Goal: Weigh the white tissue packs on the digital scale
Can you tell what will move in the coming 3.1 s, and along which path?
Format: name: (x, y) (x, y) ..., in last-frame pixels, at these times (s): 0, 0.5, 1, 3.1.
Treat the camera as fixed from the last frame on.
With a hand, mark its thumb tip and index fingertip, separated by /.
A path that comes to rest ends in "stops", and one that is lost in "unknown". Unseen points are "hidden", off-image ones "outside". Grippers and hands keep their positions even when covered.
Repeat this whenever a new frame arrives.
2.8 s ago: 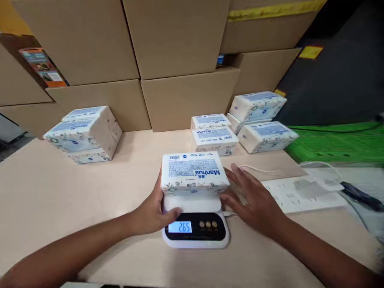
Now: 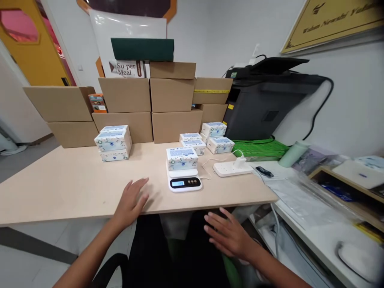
left hand: (145, 191)/(146, 178) (129, 216)/(129, 192) (157, 158)/(156, 154) (171, 175)/(159, 152)
right hand: (214, 230)/(205, 221) (237, 227)/(234, 207) (203, 147)/(198, 142) (186, 167)/(191, 150)

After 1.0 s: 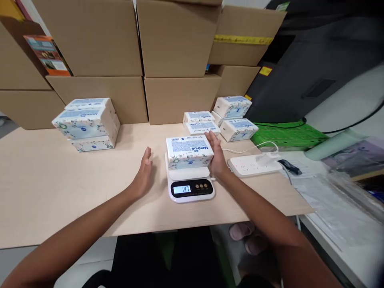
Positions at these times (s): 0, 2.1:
white tissue pack with blue print: (189, 152) (182, 157)
left hand: (150, 156)/(150, 145) (171, 192)/(152, 149)
right hand: (220, 140)/(209, 128) (193, 173)/(201, 143)

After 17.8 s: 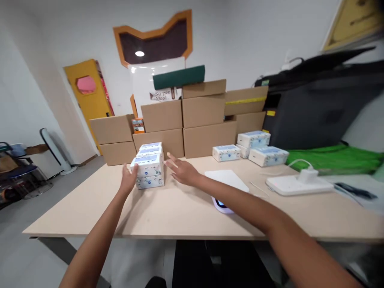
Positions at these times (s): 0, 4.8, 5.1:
white tissue pack with blue print: (226, 153) (231, 168) (230, 168)
right hand: (171, 174)/(164, 165) (243, 162)/(238, 161) (248, 168)/(240, 171)

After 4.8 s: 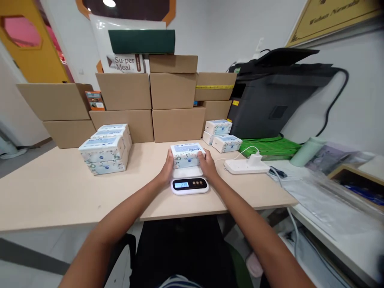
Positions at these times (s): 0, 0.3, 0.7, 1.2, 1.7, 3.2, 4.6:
right hand: (198, 149)/(197, 148) (201, 155)/(197, 157) (203, 154)/(196, 158) (207, 151)/(201, 150) (208, 150)/(200, 149) (211, 149)/(201, 150) (211, 148)/(201, 150)

